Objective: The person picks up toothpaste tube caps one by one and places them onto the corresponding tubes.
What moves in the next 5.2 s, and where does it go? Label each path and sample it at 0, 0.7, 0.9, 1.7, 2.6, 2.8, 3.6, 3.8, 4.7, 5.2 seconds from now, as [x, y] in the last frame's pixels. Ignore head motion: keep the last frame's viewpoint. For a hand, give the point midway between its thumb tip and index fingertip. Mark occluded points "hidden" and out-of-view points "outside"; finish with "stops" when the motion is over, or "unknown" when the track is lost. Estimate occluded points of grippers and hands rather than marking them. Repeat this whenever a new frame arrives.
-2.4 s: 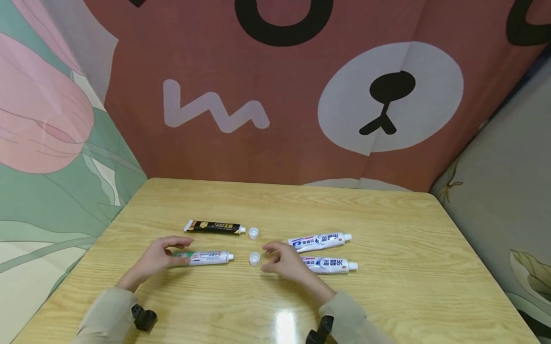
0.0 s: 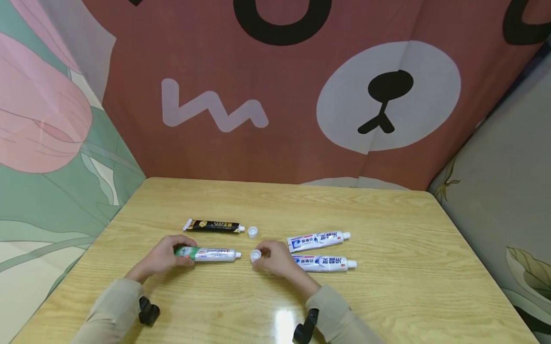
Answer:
left hand: [197, 255] [200, 251] [201, 251] [206, 252] stops
right hand: [256, 260] [253, 257] [252, 256] [246, 257] [251, 256] [250, 249] [253, 256] stops

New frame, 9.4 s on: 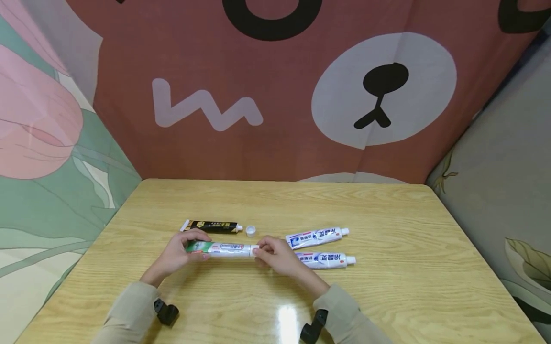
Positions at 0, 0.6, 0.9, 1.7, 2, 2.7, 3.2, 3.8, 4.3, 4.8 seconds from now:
white toothpaste cap: [255, 250] [253, 253] [254, 252] [247, 247] [244, 247] [241, 248] stops
left hand: [214, 249] [213, 251] [214, 252] [206, 245] [201, 243] [195, 237] [194, 237] [197, 228] [204, 224] [205, 228]
right hand: [255, 254] [256, 256] [256, 254] [249, 247] [244, 247] [240, 248] [245, 246] [250, 236] [250, 231] [250, 232]

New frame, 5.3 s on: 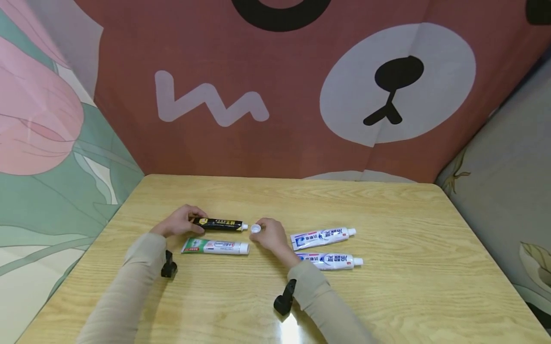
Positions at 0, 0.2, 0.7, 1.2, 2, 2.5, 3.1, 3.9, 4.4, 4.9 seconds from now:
right hand: [254, 233] [254, 232] [256, 233] [254, 231] [250, 222] [255, 222] stops

